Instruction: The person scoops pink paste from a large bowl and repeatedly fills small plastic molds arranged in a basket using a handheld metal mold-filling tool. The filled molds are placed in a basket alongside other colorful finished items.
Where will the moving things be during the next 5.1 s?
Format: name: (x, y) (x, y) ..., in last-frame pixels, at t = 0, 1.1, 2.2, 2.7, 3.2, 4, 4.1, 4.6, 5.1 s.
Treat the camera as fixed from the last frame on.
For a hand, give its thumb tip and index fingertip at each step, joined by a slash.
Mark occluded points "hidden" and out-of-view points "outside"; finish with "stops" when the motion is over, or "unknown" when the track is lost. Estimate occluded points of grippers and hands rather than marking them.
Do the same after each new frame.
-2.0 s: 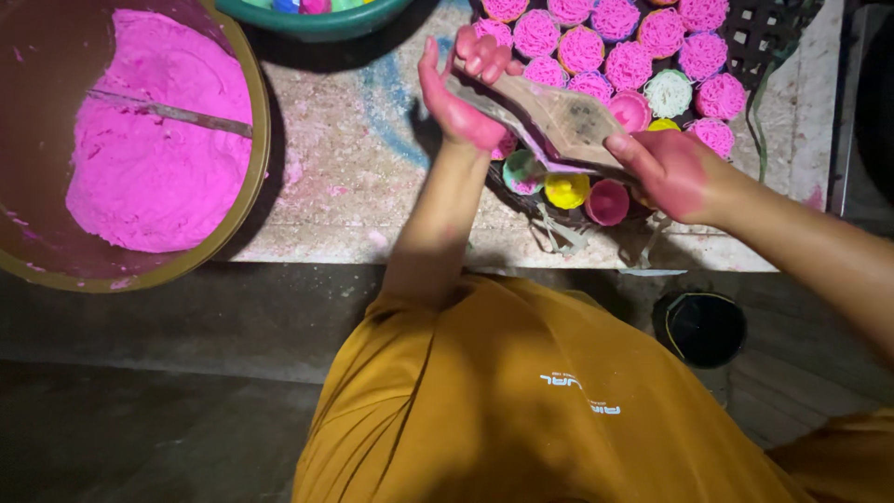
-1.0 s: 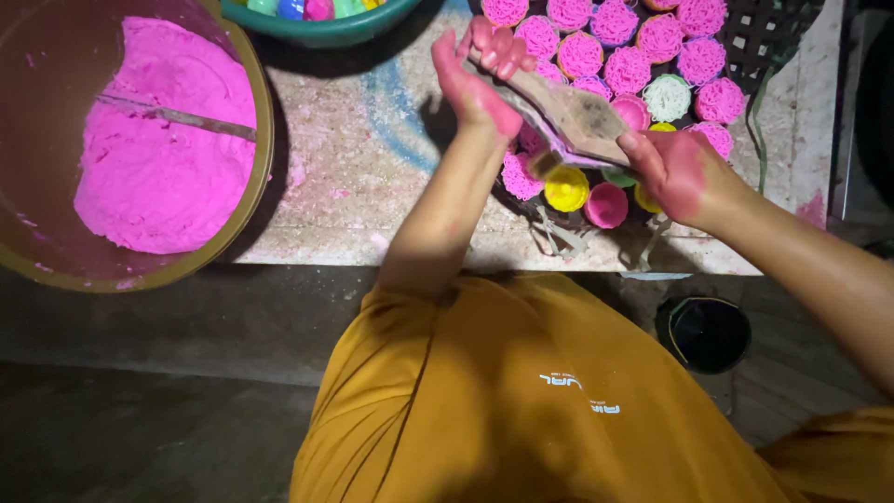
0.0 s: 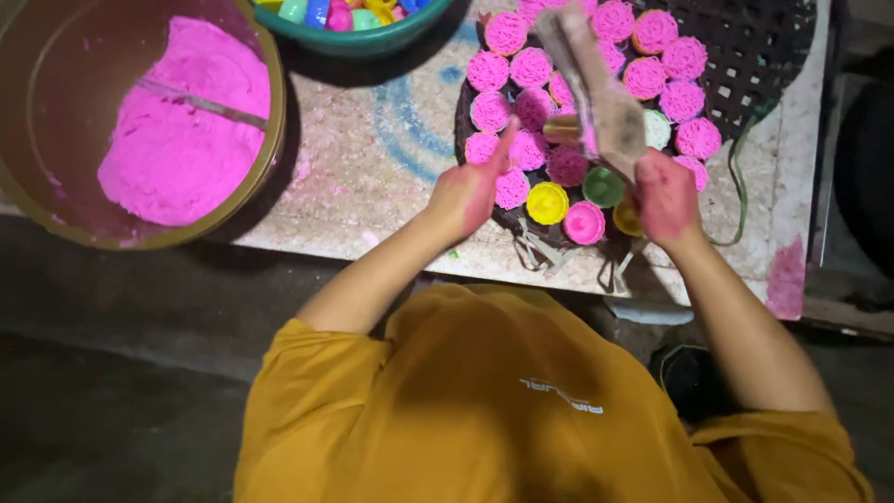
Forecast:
two-handled paste press with brass barrel and plunger: (598, 105) (124, 334) outside outside outside (83, 130) (86, 128) outside outside
flat metal knife: (203, 105) (203, 105) (135, 31) (157, 85) (181, 144) (20, 89) (8, 81) (18, 96) outside
left hand: (495, 186)/(510, 127) (81, 336)/(99, 308) outside outside (43, 144)/outside (120, 132)/(99, 105) (103, 124)/(74, 97) outside outside
right hand: (643, 155)/(635, 183) (150, 322)/(202, 282) (133, 43)/(116, 23) (102, 125)/(108, 116) (153, 129)/(155, 128) (10, 74)/outside outside (35, 89)/outside outside

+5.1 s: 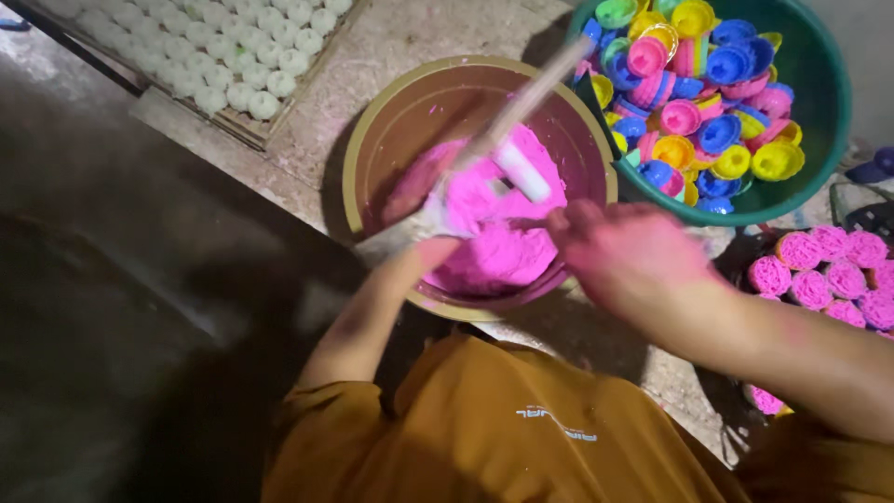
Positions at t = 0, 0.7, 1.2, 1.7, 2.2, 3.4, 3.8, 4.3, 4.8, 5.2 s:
two-handled paste press with brass barrel and plunger: (447, 196) (440, 179) (439, 199) (416, 135) (403, 115) outside outside outside outside outside
flat metal knife: (528, 224) (547, 215) (500, 220) (493, 238) (499, 226) (549, 203) stops
left hand: (472, 212)/(449, 148) (457, 198)/(431, 141) (460, 205)/(446, 155) (445, 176)/(421, 125) (423, 152)/(392, 115) outside outside outside unknown
right hand: (594, 253)/(566, 219) (634, 239)/(597, 208) (546, 236)/(518, 202) (523, 253)/(506, 215) (533, 255)/(520, 224) outside outside outside outside outside

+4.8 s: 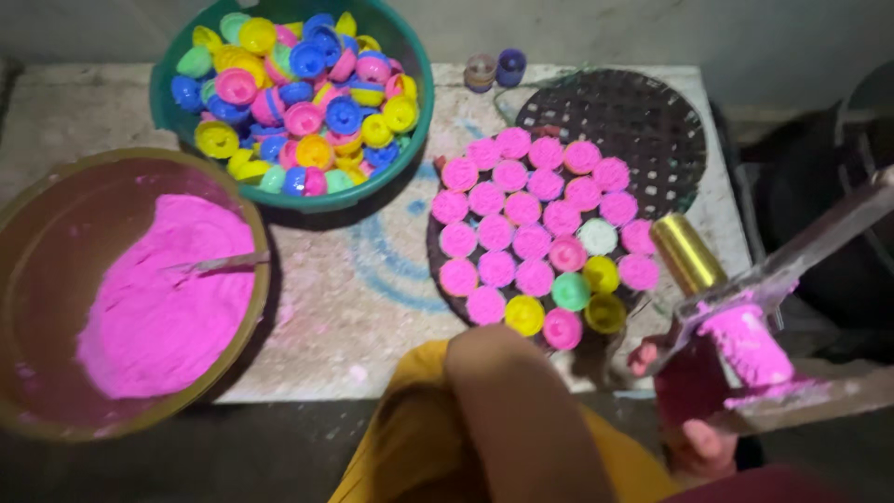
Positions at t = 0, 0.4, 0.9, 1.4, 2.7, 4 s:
two-handled paste press with brass barrel and plunger: (740, 328) (729, 324) (745, 322) (658, 271) (480, 262) (478, 254)
round woven tray of paste-filled molds: (538, 235) (538, 235) (538, 235) (518, 242) (508, 237) (508, 237)
right hand: (682, 397)/(659, 311) (687, 400)/(672, 325) (695, 401)/(693, 326) (657, 353)/(626, 293) (538, 270)/(527, 313) (521, 269)/(526, 312)

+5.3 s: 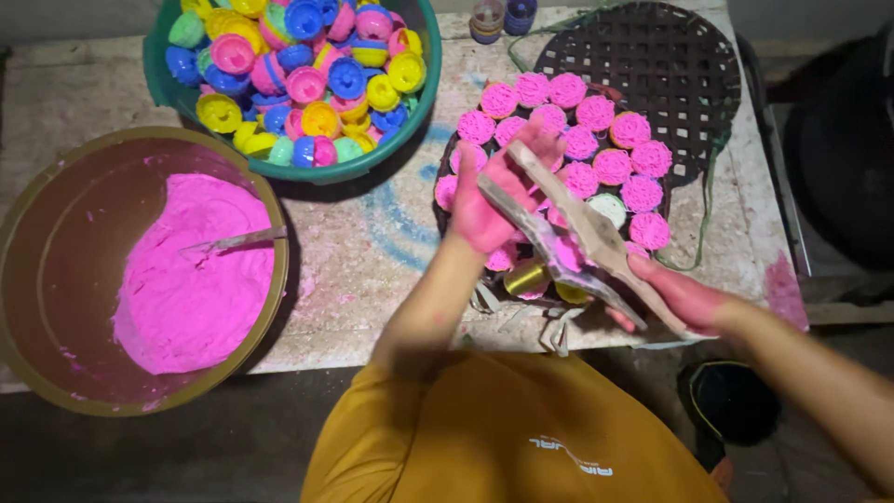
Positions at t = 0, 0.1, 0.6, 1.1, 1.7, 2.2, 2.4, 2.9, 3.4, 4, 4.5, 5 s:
two-handled paste press with brass barrel and plunger: (576, 249) (594, 241) (584, 226) (585, 225) (597, 207) (603, 214) (605, 222) (589, 297) (580, 413) (241, 464) (20, 358) (45, 388)
flat metal knife: (237, 240) (237, 240) (237, 240) (237, 240) (237, 240) (237, 240) (237, 240) (237, 240) (237, 240) (237, 240) (237, 240) (158, 241)
left hand: (459, 152)/(527, 139) (481, 138)/(532, 140) (497, 148)/(517, 164) (499, 142)/(519, 159) (509, 126)/(527, 146) (518, 139)/(552, 153) (538, 181)/(565, 216) (585, 297)/(582, 265) (571, 434)/(580, 400) (176, 462)/(231, 398) (2, 435)/(59, 374) (98, 388)/(108, 379)
right hand: (640, 252)/(605, 285) (649, 245)/(623, 290) (630, 240)/(632, 269) (628, 239)/(628, 262) (632, 230)/(630, 250) (644, 243)/(650, 263) (649, 253)/(649, 269) (636, 338)/(640, 291) (648, 417)/(642, 363) (304, 481)/(354, 436) (13, 230)/outside (74, 243)/(47, 231)

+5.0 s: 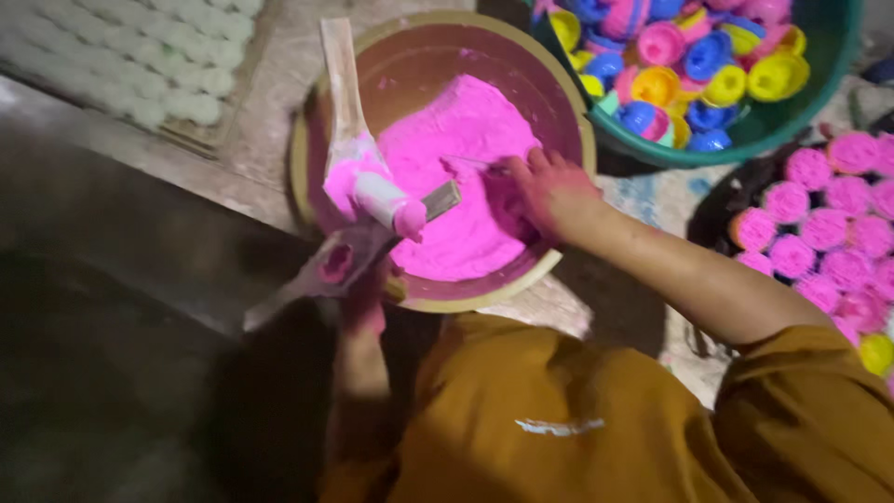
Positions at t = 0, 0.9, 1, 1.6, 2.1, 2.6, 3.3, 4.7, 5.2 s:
two-handled paste press with brass barrel and plunger: (352, 224) (374, 214) (377, 214) (477, 201) (518, 246) (476, 201) (473, 215) (422, 105) (788, 406)
flat metal knife: (486, 166) hidden hidden (578, 256) (565, 244) (548, 229) (569, 239) (520, 242) (529, 240)
left hand: (385, 257)/(387, 250) (408, 238)/(406, 228) (412, 239)/(409, 227) (490, 222)/(470, 153) (556, 264)/(555, 223) (506, 224)/(502, 195) (503, 231)/(488, 152) (452, 141)/(398, 94) (682, 423)/(725, 401)
right hand: (538, 186)/(526, 157) (459, 220)/(467, 214) (472, 232)/(479, 230) (643, 282)/(615, 270) (605, 285)/(577, 251) (619, 270)/(605, 239) (634, 276)/(602, 231) (560, 280)/(544, 250) outside

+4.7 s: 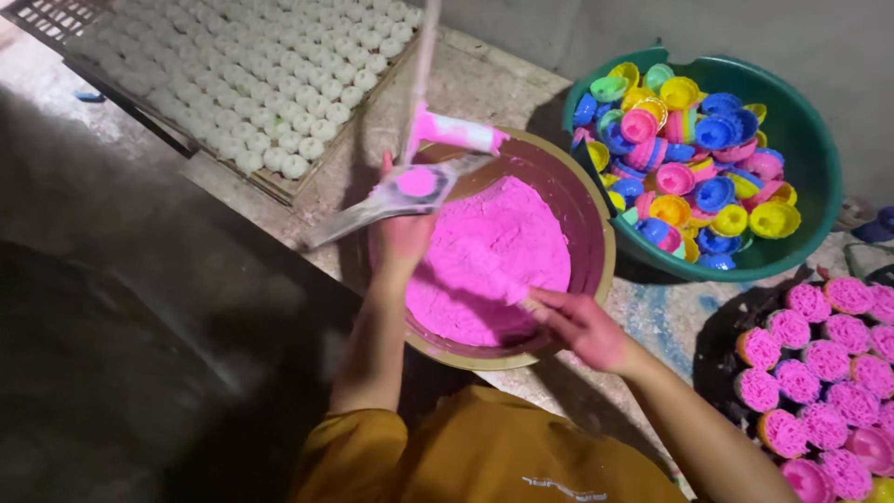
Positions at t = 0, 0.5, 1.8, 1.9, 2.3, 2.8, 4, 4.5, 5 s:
two-handled paste press with brass barrel and plunger: (416, 170) (731, 390) outside outside outside (863, 499) (892, 498) outside outside
left hand: (441, 197)/(397, 163) (653, 424)/(687, 402) outside outside (815, 384)/(837, 395) (810, 365)/(826, 380) (848, 365)/(881, 390) (772, 473)/(809, 434) outside
right hand: (538, 312)/(523, 288) outside/(824, 292) outside outside outside outside outside outside outside

